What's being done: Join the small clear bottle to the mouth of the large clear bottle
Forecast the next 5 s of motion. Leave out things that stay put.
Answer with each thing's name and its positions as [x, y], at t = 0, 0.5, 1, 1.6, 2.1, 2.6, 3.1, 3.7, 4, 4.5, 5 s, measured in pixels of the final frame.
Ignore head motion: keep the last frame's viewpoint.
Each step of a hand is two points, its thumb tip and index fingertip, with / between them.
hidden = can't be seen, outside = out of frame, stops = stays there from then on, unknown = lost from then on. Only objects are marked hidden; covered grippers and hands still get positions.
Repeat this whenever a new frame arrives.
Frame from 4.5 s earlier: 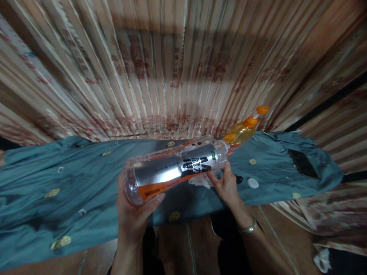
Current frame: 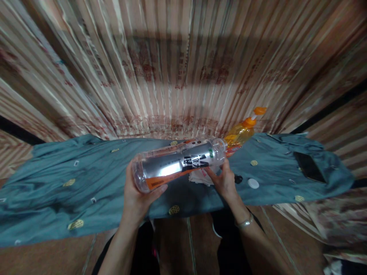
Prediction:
left hand: [169, 183]/[142, 158] [169, 182]/[145, 158] [173, 185]/[146, 160] [173, 182]/[148, 157] [172, 174]/[151, 149] [172, 174]/[151, 148] [168, 179]/[147, 157] [167, 181]/[147, 157] [167, 181]/[144, 155] [164, 181]/[142, 156] [164, 183]/[142, 155]

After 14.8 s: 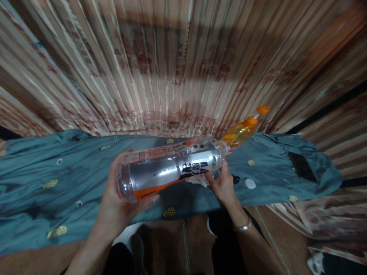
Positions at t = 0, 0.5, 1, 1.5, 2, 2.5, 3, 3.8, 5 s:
left hand: [160, 190]/[132, 152] [160, 189]/[133, 153] [158, 189]/[133, 152] [155, 190]/[127, 146] [157, 191]/[128, 146] stops

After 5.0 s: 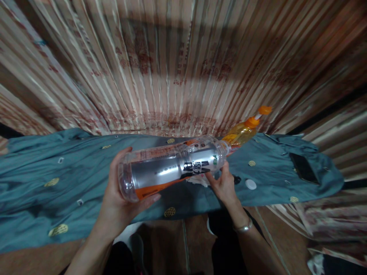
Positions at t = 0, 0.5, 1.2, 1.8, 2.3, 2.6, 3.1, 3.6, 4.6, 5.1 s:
left hand: [164, 192]/[132, 146] [163, 191]/[131, 146] [164, 193]/[131, 145] [161, 189]/[132, 147] [160, 188]/[131, 146] [162, 189]/[131, 148] [161, 188]/[130, 145] [161, 187]/[130, 145] [152, 189]/[130, 149] [153, 188]/[129, 148]

